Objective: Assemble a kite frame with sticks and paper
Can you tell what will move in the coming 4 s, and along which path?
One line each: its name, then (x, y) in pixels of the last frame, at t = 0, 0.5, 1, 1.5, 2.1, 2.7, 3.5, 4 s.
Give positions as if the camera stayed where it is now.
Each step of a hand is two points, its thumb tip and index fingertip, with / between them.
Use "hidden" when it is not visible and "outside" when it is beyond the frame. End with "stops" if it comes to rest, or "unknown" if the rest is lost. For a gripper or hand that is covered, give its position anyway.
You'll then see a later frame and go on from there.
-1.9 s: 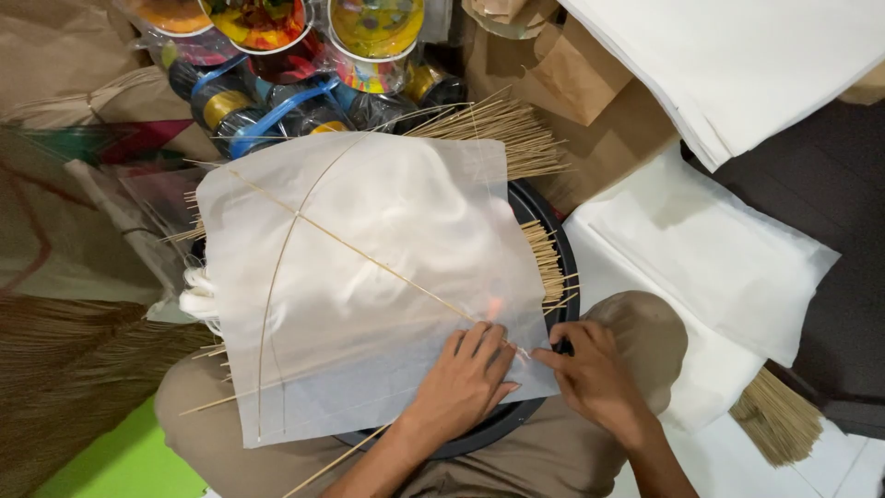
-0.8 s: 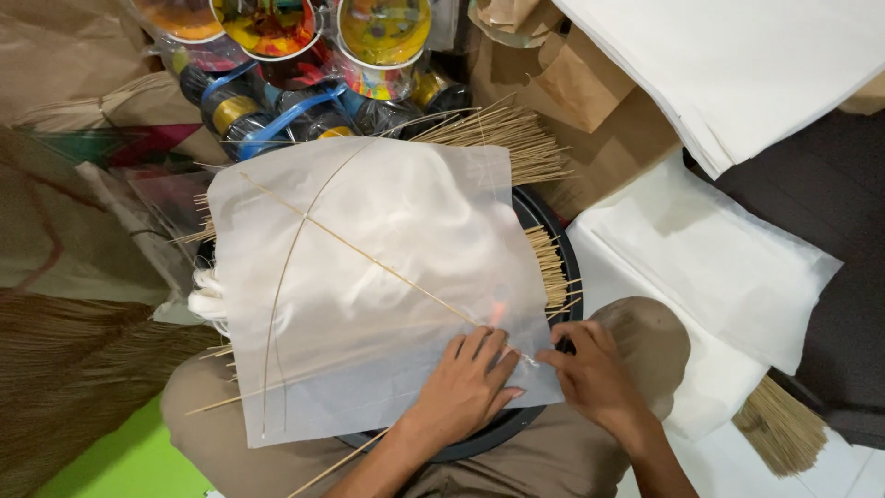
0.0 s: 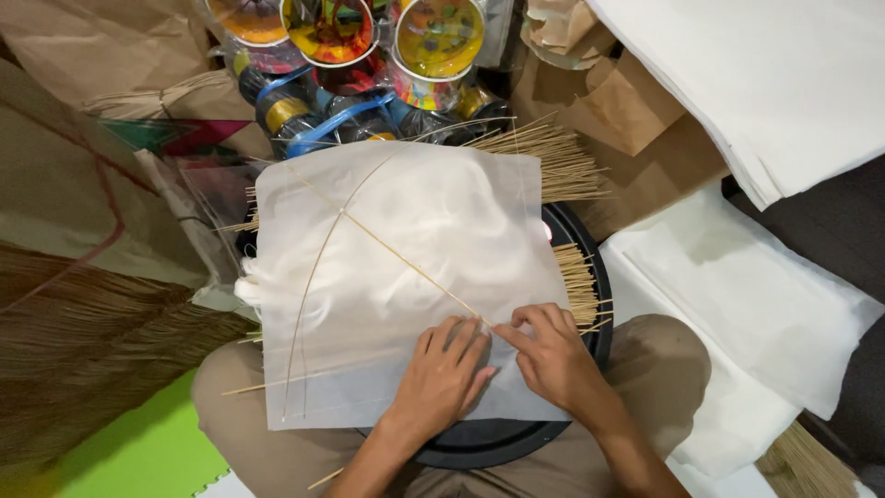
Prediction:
left hand: (494, 367)/(486, 334) (489, 364)/(480, 335) (491, 365)/(479, 335) (476, 350)/(464, 316) (472, 348)/(460, 318) (474, 345)/(464, 311) stops
right hand: (528, 344)/(495, 329) (519, 345)/(488, 327) (517, 344)/(487, 327) (500, 328)/(469, 304) (505, 333)/(473, 315) (510, 334)/(478, 315) stops

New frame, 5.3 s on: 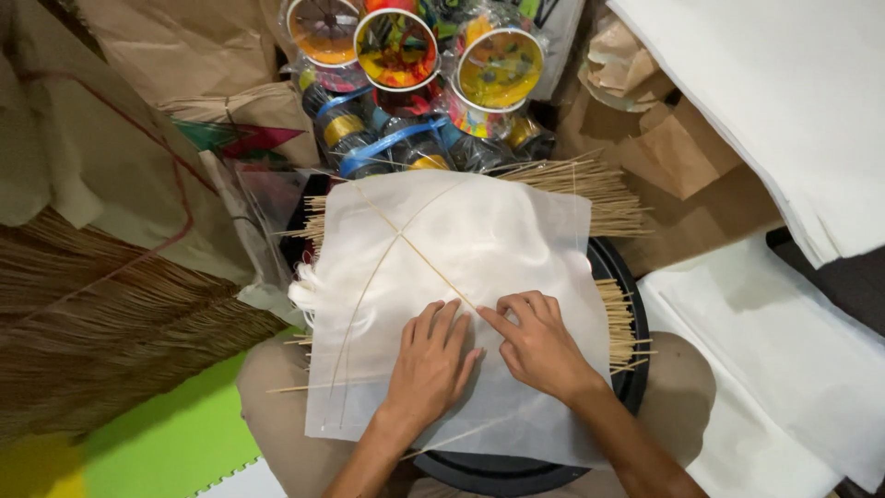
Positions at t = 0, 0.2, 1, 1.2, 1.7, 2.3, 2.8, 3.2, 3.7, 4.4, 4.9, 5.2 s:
left hand: (477, 349)/(467, 315) (467, 339)/(456, 303) (466, 337)/(438, 284) (463, 337)/(439, 286) (462, 337)/(426, 284) (377, 233)/(335, 205) (363, 212)/(338, 198) (370, 208)/(346, 176) (376, 201)/(352, 180) (366, 188)/(356, 179) (357, 186)/(354, 186) (352, 189)/(351, 191)
right hand: (511, 336)/(479, 313) (493, 321)/(462, 294) (486, 319)/(454, 298) (482, 317)/(449, 298) (461, 292)/(432, 279) (413, 240)/(399, 228) (401, 232)/(391, 226) (402, 232)/(391, 226) (400, 224)/(384, 214) (403, 226)/(386, 215) stops

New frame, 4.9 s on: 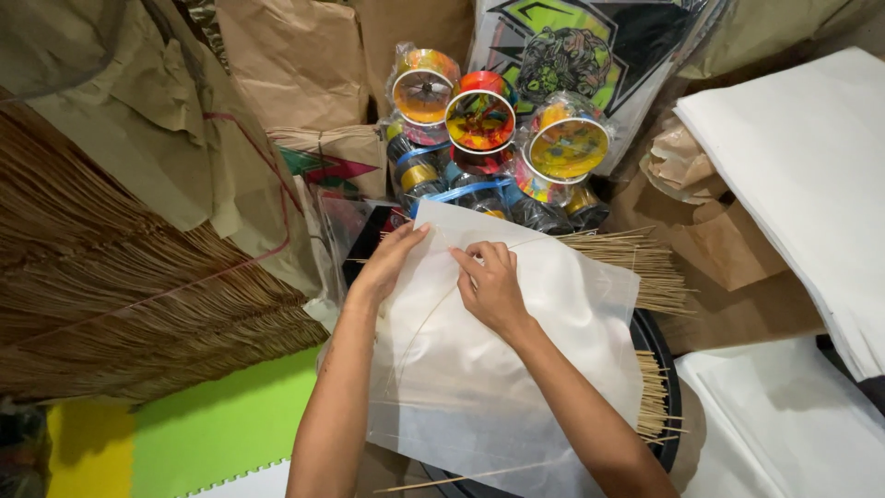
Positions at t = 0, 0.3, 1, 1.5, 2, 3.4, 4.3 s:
left hand: (425, 226)/(420, 223) (419, 227)/(415, 227) (442, 246)/(431, 224) (451, 248)/(441, 232) (454, 243)/(451, 234) (468, 309)/(464, 280) (490, 343)/(467, 299)

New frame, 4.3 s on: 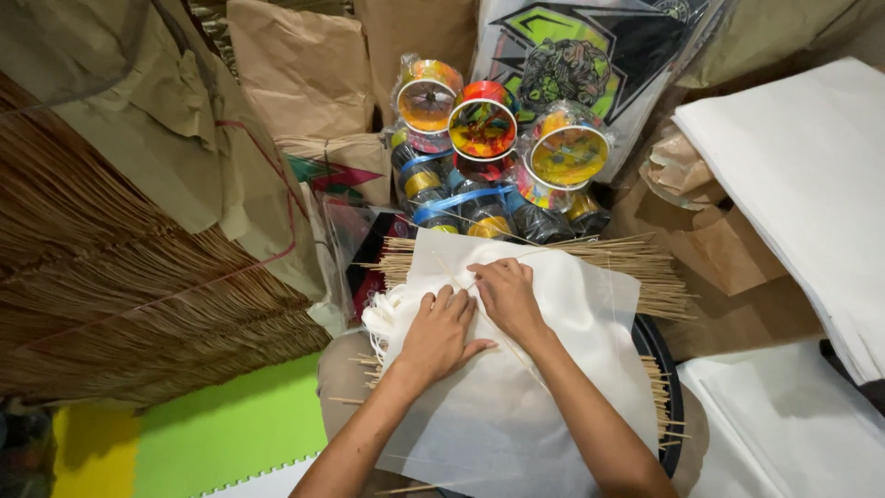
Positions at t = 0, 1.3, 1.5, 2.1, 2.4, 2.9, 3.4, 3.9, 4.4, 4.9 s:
left hand: (495, 344)/(472, 301) (490, 341)/(478, 291) (469, 322)/(466, 296) (473, 324)/(466, 299) (478, 327)/(466, 300) (476, 325)/(470, 303) (484, 330)/(473, 307) (466, 306)/(463, 280) (438, 277)/(398, 240) (385, 244)/(418, 248)
right hand: (480, 285)/(468, 270) (493, 280)/(483, 270) (488, 302)/(481, 293) (483, 318)/(477, 311) (482, 317)/(479, 311) (484, 320)/(479, 312) (489, 324)/(488, 317) (491, 317)/(484, 309) (470, 300)/(465, 289) (470, 291)/(463, 280)

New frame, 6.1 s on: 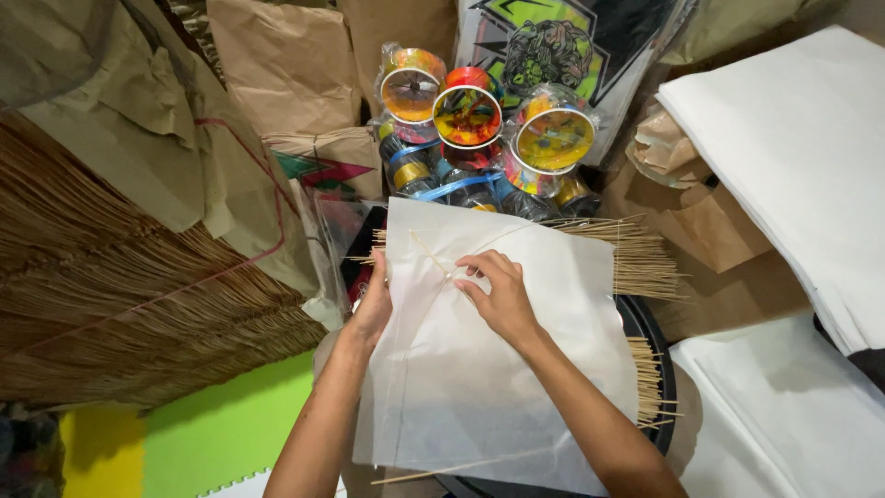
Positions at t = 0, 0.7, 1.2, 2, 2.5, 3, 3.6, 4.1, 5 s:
translucent white kite paper: (495, 346) (495, 350) (495, 348) (499, 351) (502, 348) (504, 360) (494, 345) (490, 341) (481, 334)
left hand: (372, 236)/(425, 254) (379, 230)/(436, 251) (372, 230)/(430, 244) (353, 236)/(422, 250) (348, 233)/(405, 232) (417, 267)/(393, 231) (419, 242)/(394, 202) (511, 335)/(517, 316) (566, 458)/(566, 429)
right hand: (458, 286)/(456, 266) (456, 281)/(445, 277) (449, 279)/(437, 267) (435, 271)/(424, 255) (446, 266)/(430, 248) (495, 286)/(484, 276) (541, 316)/(533, 304) (583, 354)/(575, 342) (633, 429)/(638, 409)

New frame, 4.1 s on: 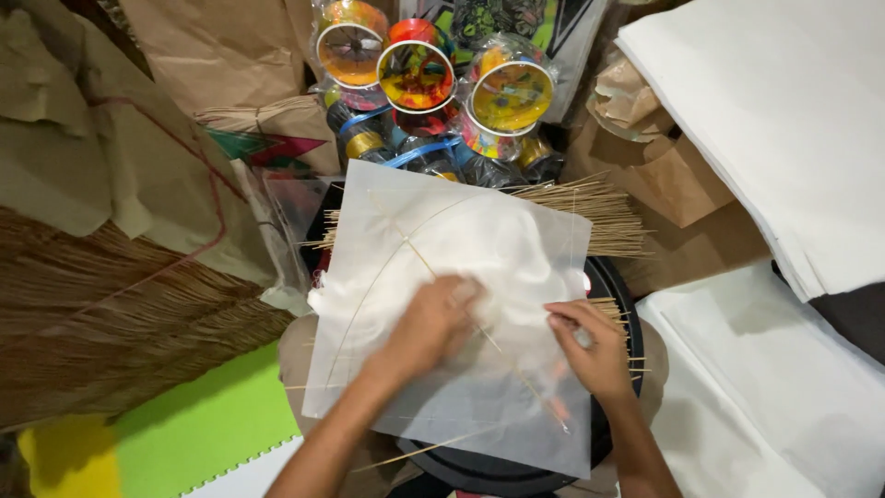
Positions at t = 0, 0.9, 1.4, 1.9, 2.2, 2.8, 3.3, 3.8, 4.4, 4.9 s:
left hand: (477, 308)/(482, 288) (538, 424)/(537, 395) (549, 435)/(553, 412) (552, 442)/(555, 422) (553, 446)/(560, 422) (562, 450)/(569, 433) (568, 452)/(577, 427) (568, 453)/(577, 428) (550, 425)/(551, 394) (542, 418)/(535, 387)
right hand: (550, 321)/(543, 309) (603, 388)/(607, 368) (589, 409)/(606, 369) (580, 424)/(589, 373) (587, 423)/(599, 374) (586, 420)/(598, 371) (593, 421)/(606, 377) (596, 421)/(602, 379) (613, 398)/(610, 371) (642, 385)/(583, 355)

